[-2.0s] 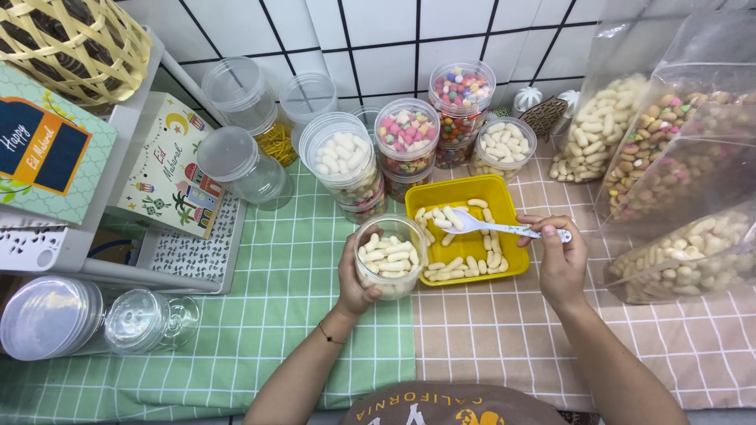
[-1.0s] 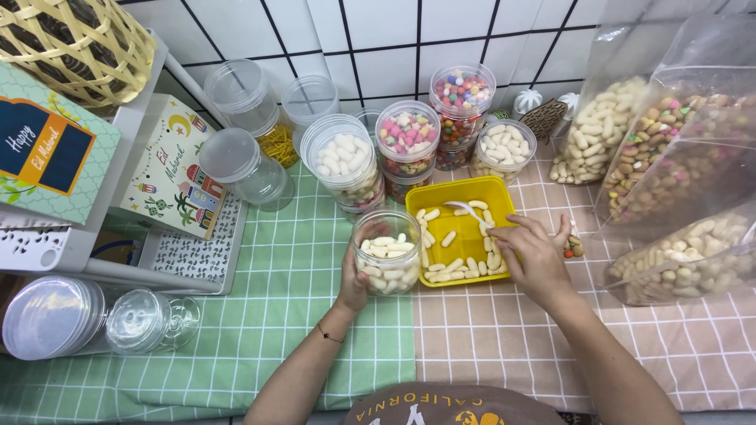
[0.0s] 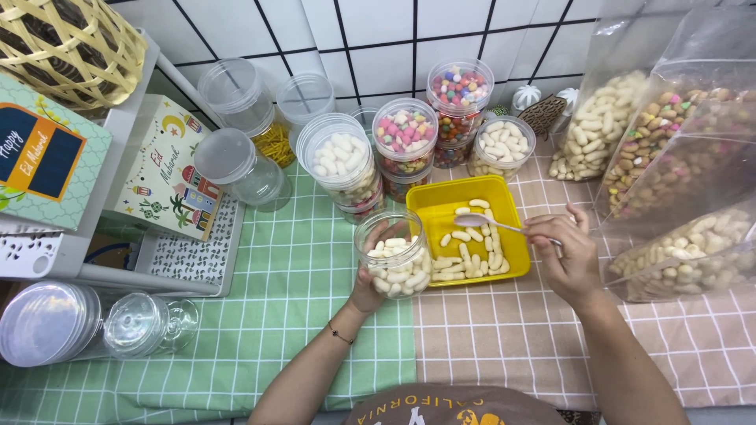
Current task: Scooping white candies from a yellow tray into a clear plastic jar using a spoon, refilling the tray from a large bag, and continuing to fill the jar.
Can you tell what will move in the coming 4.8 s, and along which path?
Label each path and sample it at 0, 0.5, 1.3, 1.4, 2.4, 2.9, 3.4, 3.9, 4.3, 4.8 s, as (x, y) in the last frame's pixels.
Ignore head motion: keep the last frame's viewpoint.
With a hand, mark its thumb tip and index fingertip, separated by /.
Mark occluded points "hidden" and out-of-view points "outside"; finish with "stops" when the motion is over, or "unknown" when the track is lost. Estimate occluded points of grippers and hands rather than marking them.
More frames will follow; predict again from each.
clear plastic jar of white candies: (395, 256) (396, 256) (392, 252) (401, 253) (387, 247) (399, 249) (386, 259) (400, 248) (375, 239) (402, 271)
white plastic spoon: (506, 227) (479, 250) (511, 225) (511, 224) (475, 228) (484, 245) (490, 228) (458, 233) (513, 205) (513, 219)
left hand: (357, 273)/(385, 222) (359, 276)/(385, 224) (394, 301)/(356, 219) (407, 300)/(366, 228) (372, 285)/(368, 221) (392, 296)/(379, 223) (371, 307)/(374, 228) (409, 287)/(367, 227) (366, 273)/(354, 217) (370, 313)/(399, 239)
right hand: (537, 236)/(525, 237) (507, 237)/(500, 247) (567, 225)/(555, 233) (567, 235)/(559, 236) (508, 231)/(494, 229) (525, 221)/(507, 235) (557, 215)/(529, 214) (526, 263)/(504, 250) (541, 230)/(534, 218) (525, 261)/(523, 250)

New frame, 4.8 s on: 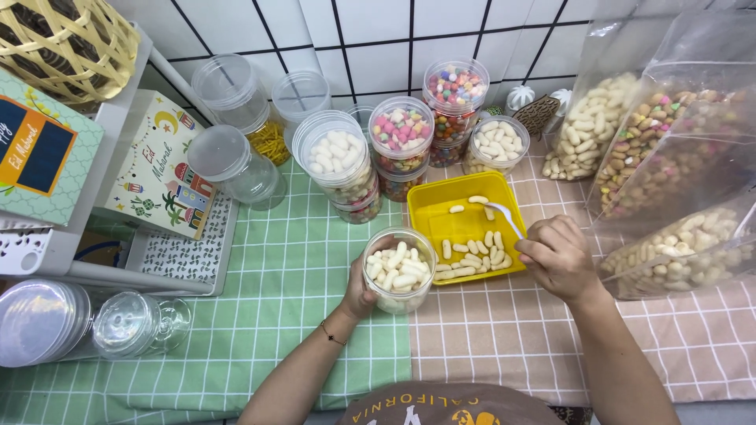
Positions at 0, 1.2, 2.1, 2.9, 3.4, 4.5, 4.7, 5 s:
clear plastic jar of white candies: (398, 269) (398, 260) (389, 251) (390, 250) (390, 250) (392, 267) (382, 252) (385, 243)
white plastic spoon: (508, 217) (516, 214) (487, 223) (485, 240) (490, 231) (486, 223) (479, 215) (466, 239)
left hand: (366, 312)/(395, 237) (378, 304)/(384, 230) (370, 291)/(372, 224) (374, 291)/(372, 223) (374, 292)/(372, 224) (367, 313)/(377, 230) (375, 296)/(366, 224) (392, 281)/(360, 221)
right hand: (521, 259)/(518, 249) (577, 211)/(555, 217) (526, 220)/(513, 227) (526, 221)/(509, 236) (549, 216)/(525, 228) (538, 254)/(526, 249) (506, 238)/(498, 231) (498, 247)/(487, 249)

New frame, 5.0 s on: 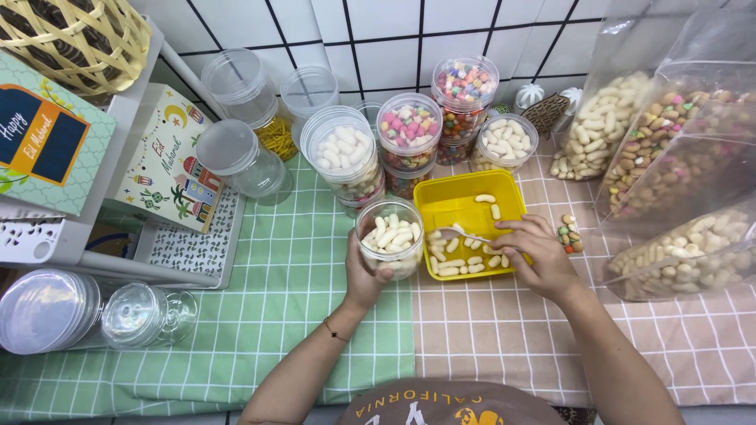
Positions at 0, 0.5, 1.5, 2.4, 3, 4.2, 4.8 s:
white plastic spoon: (471, 236) (486, 245) (501, 238) (468, 229) (502, 221) (496, 241) (480, 224)
left hand: (397, 276)/(366, 217) (403, 278)/(368, 217) (401, 274)/(356, 217) (410, 288)/(364, 226) (387, 268)/(364, 218) (399, 278)/(369, 217) (412, 283)/(368, 223)
right hand: (504, 245)/(493, 246) (523, 225)/(507, 237) (565, 212)/(539, 230) (531, 276)/(517, 269) (525, 248)/(520, 237) (541, 213)/(522, 233) (538, 252)/(519, 239)

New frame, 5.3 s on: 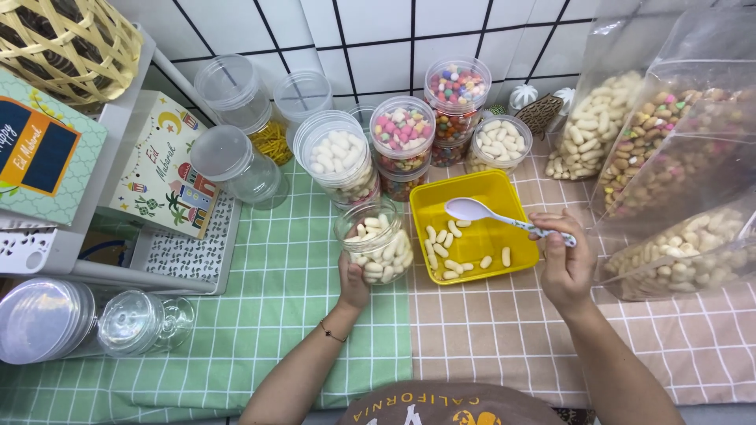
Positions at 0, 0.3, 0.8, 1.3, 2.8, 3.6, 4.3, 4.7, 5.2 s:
clear plastic jar of white candies: (377, 242) (385, 243) (387, 236) (388, 234) (383, 232) (386, 232) (385, 232) (383, 243) (401, 246)
white plastic spoon: (508, 220) (493, 212) (480, 248) (487, 243) (475, 224) (488, 248) (501, 235) (503, 216) (476, 232)
left hand: (351, 270)/(364, 220) (385, 281)/(365, 220) (396, 271)/(361, 218) (400, 268)/(359, 216) (393, 264)/(355, 216) (396, 269)/(357, 217) (396, 266)/(357, 216) (383, 280)/(363, 222) (407, 291)/(369, 226)
right hand: (556, 233)/(537, 225) (525, 222)/(517, 222) (510, 233)/(498, 247) (536, 226)/(517, 240) (514, 225)/(503, 232) (537, 220)/(520, 243) (565, 214)/(546, 233) (563, 220)/(535, 230) (516, 273)/(507, 266)

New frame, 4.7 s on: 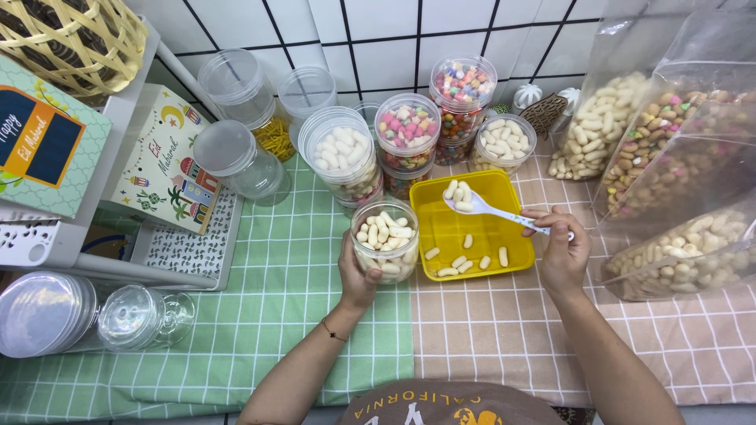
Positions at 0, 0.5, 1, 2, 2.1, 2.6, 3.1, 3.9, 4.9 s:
clear plastic jar of white candies: (385, 241) (402, 245) (405, 244) (397, 241) stops
white plastic spoon: (506, 215) (479, 230) (457, 241) (508, 248) (495, 249) (496, 243) (488, 237) (528, 221) (499, 240)
left hand: (385, 277)/(365, 219) (409, 289)/(371, 223) (408, 282)/(376, 222) (396, 273)/(374, 220) (396, 274)/(374, 220) (396, 274)/(373, 220) (397, 273)/(372, 219) (393, 263)/(369, 216) (396, 270)/(368, 217)
right hand: (566, 219)/(537, 230) (519, 271)/(510, 264) (502, 283)/(487, 274) (533, 231)/(524, 238) (519, 235)/(511, 239) (531, 223)/(517, 227) (520, 227)/(510, 229) (556, 220)/(549, 227) (537, 217)/(521, 228)

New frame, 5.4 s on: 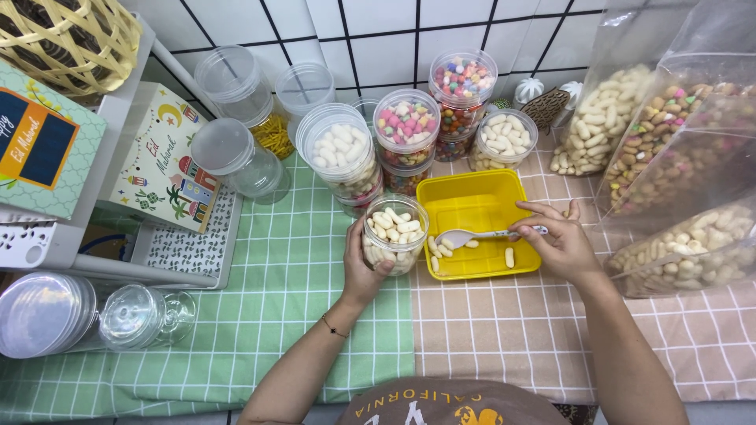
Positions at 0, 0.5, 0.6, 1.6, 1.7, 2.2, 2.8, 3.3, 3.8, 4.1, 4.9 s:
white plastic spoon: (490, 234) (490, 248) (493, 244) (451, 221) (474, 209) (522, 221) (538, 255) (478, 251) (486, 264) (480, 289) (544, 270)
yellow plastic tray: (478, 224) (478, 224) (478, 224) (478, 224) (478, 224) (478, 224) (494, 247) (471, 225) (466, 225) (469, 228) (482, 250)
left hand: (396, 268)/(367, 216) (396, 267)/(368, 215) (397, 267)/(367, 215) (404, 258)/(368, 210) (405, 259)/(363, 209) (445, 303)/(445, 259) (436, 295)/(430, 290) (429, 294)/(421, 288) (427, 296)/(419, 290) (427, 299)/(422, 297) (434, 320)/(434, 312)
right hand: (521, 226)/(512, 231) (522, 225)/(512, 238) (528, 220)/(517, 234) (497, 251)/(488, 251) (520, 239)/(511, 238) (551, 217)/(541, 225) (593, 324)/(575, 302) (519, 304)/(510, 288) (542, 300)/(525, 292) (522, 305)/(507, 312) (619, 253)/(589, 270)

